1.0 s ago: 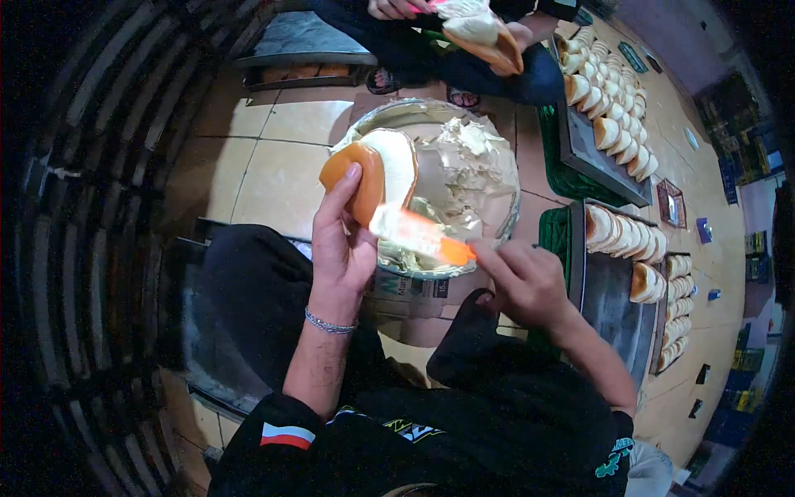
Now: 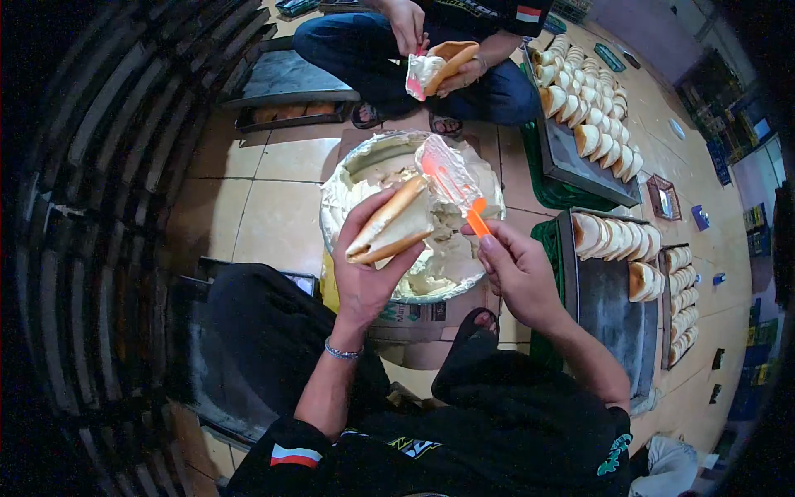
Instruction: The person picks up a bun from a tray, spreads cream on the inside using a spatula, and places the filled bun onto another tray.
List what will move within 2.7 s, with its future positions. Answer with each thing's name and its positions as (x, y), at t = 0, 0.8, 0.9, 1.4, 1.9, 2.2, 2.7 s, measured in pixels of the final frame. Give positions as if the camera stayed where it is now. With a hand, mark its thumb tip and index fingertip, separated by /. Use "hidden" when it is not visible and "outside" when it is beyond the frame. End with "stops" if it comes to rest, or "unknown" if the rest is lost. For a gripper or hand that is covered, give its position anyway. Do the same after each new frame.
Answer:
split golden bun: (393, 222) (403, 240) (401, 240) (396, 241) (390, 243) (367, 216) (410, 218)
orange spatula: (458, 189) (479, 186) (475, 193) (474, 205) (476, 202) (485, 190) (498, 194)
left hand: (423, 247)/(390, 192) (422, 256)/(407, 227) (423, 255)/(407, 225) (420, 255)/(401, 222) (423, 260)/(396, 220) (381, 243)/(352, 202) (406, 234)/(397, 216)
right hand: (486, 238)/(468, 229) (520, 238)/(503, 228) (519, 245)/(502, 235) (515, 247)/(502, 230) (518, 246)/(501, 237) (518, 210)/(521, 205) (451, 261)/(484, 174)

